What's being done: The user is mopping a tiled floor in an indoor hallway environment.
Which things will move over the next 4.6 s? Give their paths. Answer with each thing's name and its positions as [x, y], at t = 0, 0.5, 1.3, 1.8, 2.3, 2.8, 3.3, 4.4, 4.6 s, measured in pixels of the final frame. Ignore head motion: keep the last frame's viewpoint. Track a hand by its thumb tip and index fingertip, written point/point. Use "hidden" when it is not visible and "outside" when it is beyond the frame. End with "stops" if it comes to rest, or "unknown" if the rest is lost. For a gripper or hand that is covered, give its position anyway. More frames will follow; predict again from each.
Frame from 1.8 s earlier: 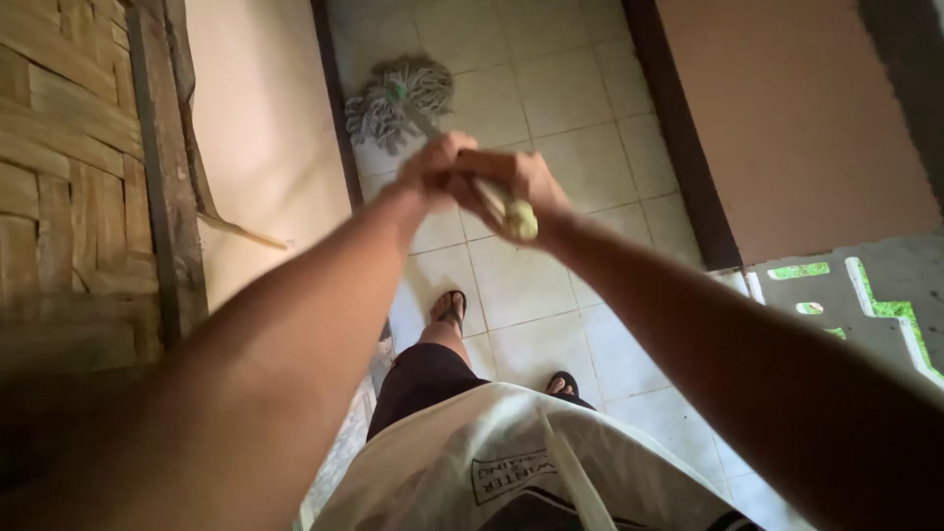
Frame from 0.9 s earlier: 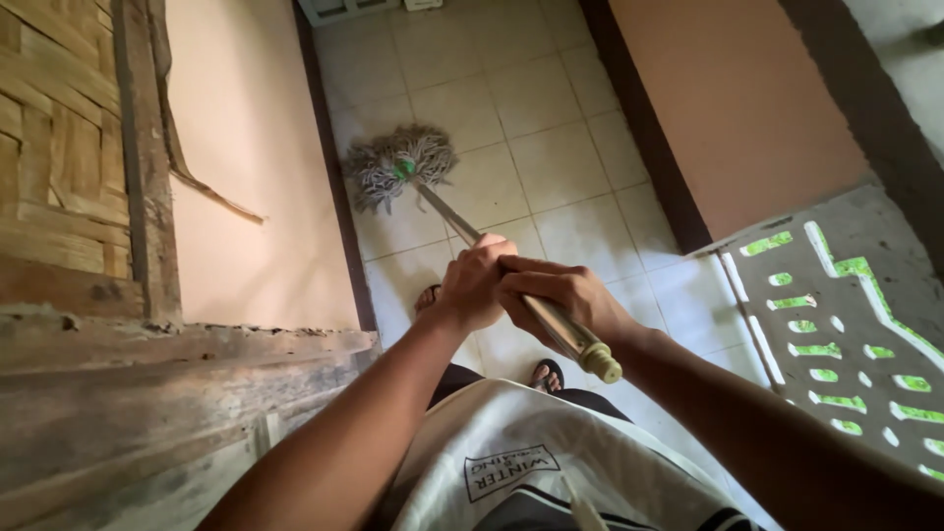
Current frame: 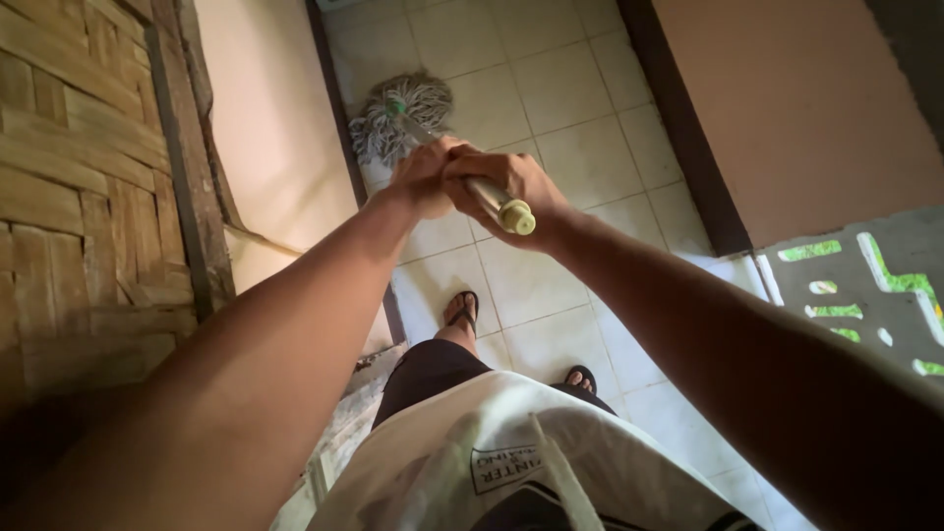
string mop with metal handle: [416, 131] [442, 216] [457, 202] [448, 150] [422, 145] [433, 205] [439, 395] [402, 180] [409, 199]
left hand: [477, 183]/[475, 168] [510, 280]/[500, 277] [531, 279]/[523, 276] [522, 193]/[514, 199] [495, 158]/[475, 137] [564, 119]/[546, 132] [617, 230]/[627, 213] [476, 188]/[474, 183] [482, 220]/[476, 225]
right hand: [448, 195]/[448, 181] [491, 338]/[488, 308] [514, 315]/[507, 294] [501, 211]/[499, 208] [474, 171]/[468, 146] [738, 153]/[665, 85] unknown

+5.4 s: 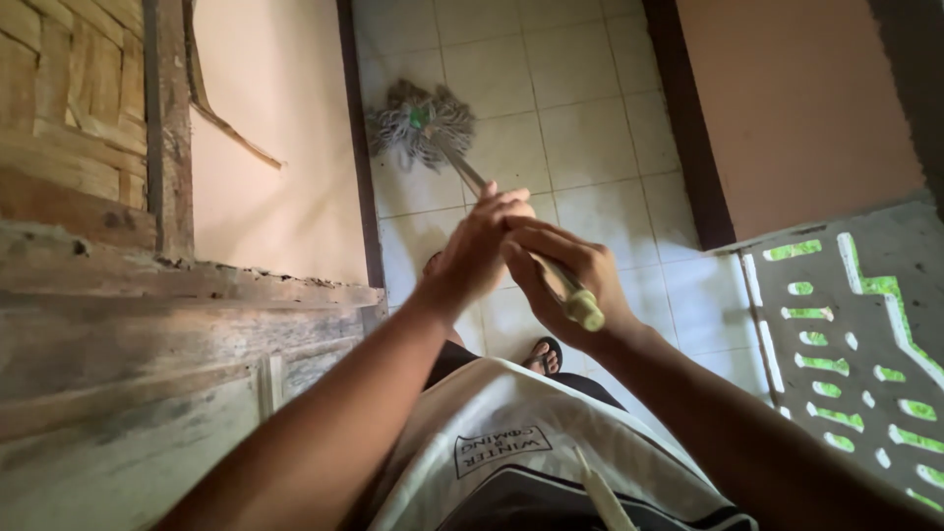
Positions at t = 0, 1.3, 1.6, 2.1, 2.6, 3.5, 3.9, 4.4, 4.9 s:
string mop with metal handle: [462, 168] [455, 164] [476, 214] [481, 173] [459, 105] [462, 221] [449, 202] [438, 118] [440, 125]
left hand: [525, 226]/[533, 228] [511, 220]/[507, 223] [542, 271]/[543, 273] [529, 231]/[534, 235] [497, 171]/[497, 163] [508, 294]/[517, 289] [517, 273]/[522, 258] [488, 188]/[488, 181] [496, 180]/[499, 185]
right hand: [510, 253]/[510, 242] [496, 247]/[497, 241] [532, 320]/[532, 305] [518, 268]/[517, 252] [478, 170]/[472, 159] [500, 366]/[509, 322] [488, 327]/[484, 312] [452, 199]/[450, 196] [468, 194]/[466, 191]

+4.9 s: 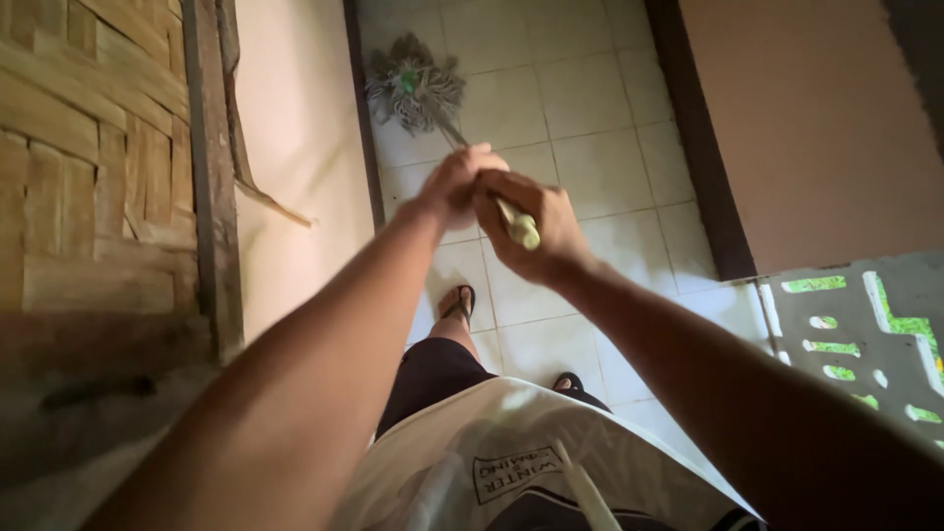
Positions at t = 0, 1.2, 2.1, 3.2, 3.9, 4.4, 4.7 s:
string mop with metal handle: [451, 134] [447, 174] [446, 163] [464, 170] [457, 160] [470, 246] [472, 258]
left hand: [505, 186]/[508, 191] [495, 245]/[509, 243] [478, 240]/[484, 234] [518, 210]/[524, 205] [524, 183]/[532, 188] [531, 298]/[523, 293] [524, 317]/[523, 316]
right hand: [482, 200]/[480, 198] [492, 282]/[487, 268] [479, 270]/[473, 252] [492, 233]/[491, 212] [499, 186]/[494, 173] [508, 340]/[510, 324] [504, 371]/[503, 344]

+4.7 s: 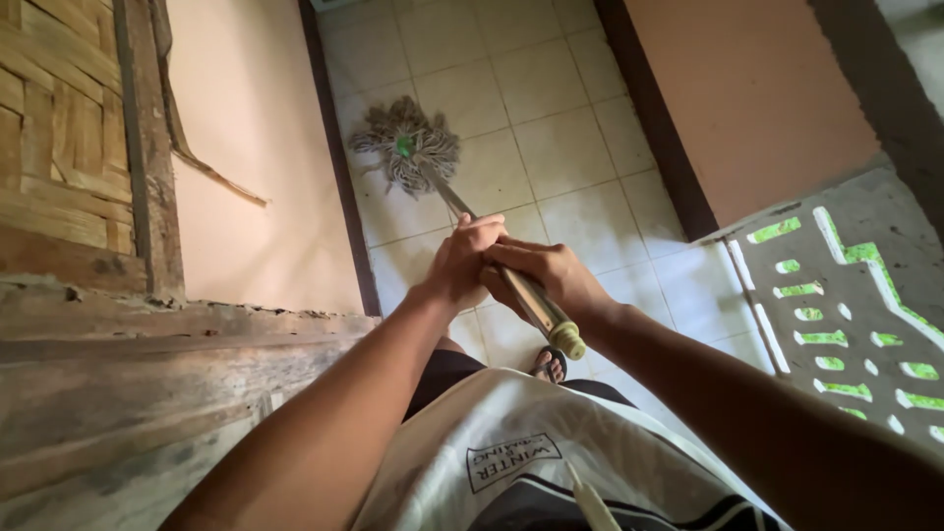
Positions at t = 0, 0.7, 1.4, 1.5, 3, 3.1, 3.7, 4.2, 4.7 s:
string mop with metal handle: [448, 196] [417, 112] [434, 160] [435, 180] [425, 123] [426, 140] [459, 203] [458, 158] [444, 103]
left hand: [506, 251]/[505, 251] [466, 155]/[467, 159] [485, 204]/[484, 208] [489, 231]/[489, 232] [471, 172]/[475, 171] [477, 190]/[481, 189] [514, 266]/[522, 263] [507, 215]/[515, 214] [487, 150]/[491, 151]
right hand: [488, 285]/[484, 261] [447, 179]/[445, 162] [470, 233]/[468, 216] [475, 263]/[472, 240] [460, 179]/[459, 167] [462, 205]/[461, 189] [511, 296]/[506, 263] [496, 245]/[494, 218] [474, 158]/[473, 148]

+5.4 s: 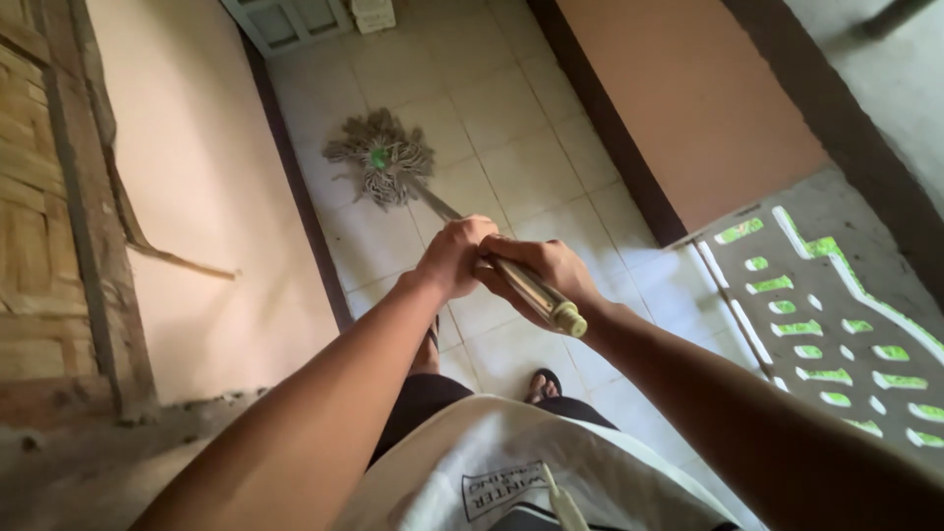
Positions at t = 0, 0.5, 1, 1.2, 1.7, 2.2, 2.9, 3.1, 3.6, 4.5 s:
string mop with metal handle: [437, 205] [447, 228] [433, 176] [429, 154] [425, 172] [437, 227] [438, 179] [442, 161] [440, 190] [450, 220]
left hand: [490, 248]/[492, 251] [511, 283]/[512, 281] [484, 226]/[486, 225] [477, 198]/[479, 200] [475, 218]/[480, 218] [507, 283]/[508, 284] [501, 241]/[501, 237] [491, 215]/[495, 211] [491, 250]/[492, 245] [506, 278]/[509, 276]
right hand: [483, 282]/[482, 253] [504, 320]/[500, 288] [481, 247]/[479, 226] [468, 216]/[465, 193] [472, 251]/[468, 228] [500, 328]/[499, 294] [495, 264]/[495, 238] [486, 230]/[485, 211] [493, 277]/[489, 249] [499, 316]/[495, 284]

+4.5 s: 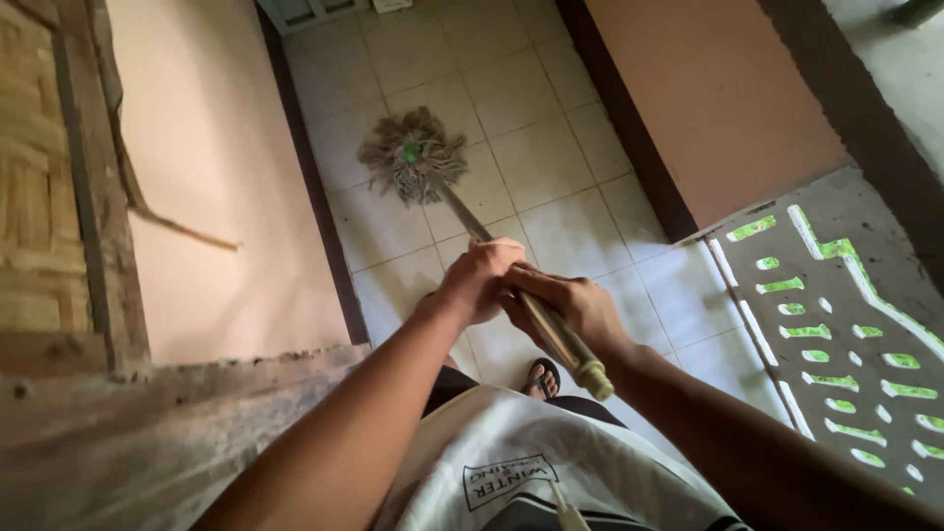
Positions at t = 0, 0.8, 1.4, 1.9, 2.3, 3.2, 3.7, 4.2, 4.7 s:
string mop with metal handle: [462, 214] [441, 131] [448, 203] [451, 211] [439, 161] [478, 219] [481, 220] [462, 171] [462, 159]
left hand: [517, 274]/[520, 272] [474, 179]/[478, 173] [504, 265]/[507, 264] [508, 276]/[512, 273] [487, 221]/[489, 219] [523, 282]/[519, 277] [528, 289]/[518, 276] [494, 238]/[498, 227] [507, 208]/[512, 210]
right hand: [512, 314]/[508, 282] [473, 186]/[470, 171] [487, 298]/[489, 270] [489, 313]/[485, 282] [471, 252]/[468, 226] [511, 320]/[512, 293] [509, 328]/[514, 311] [491, 269]/[493, 248] [480, 250]/[486, 213]

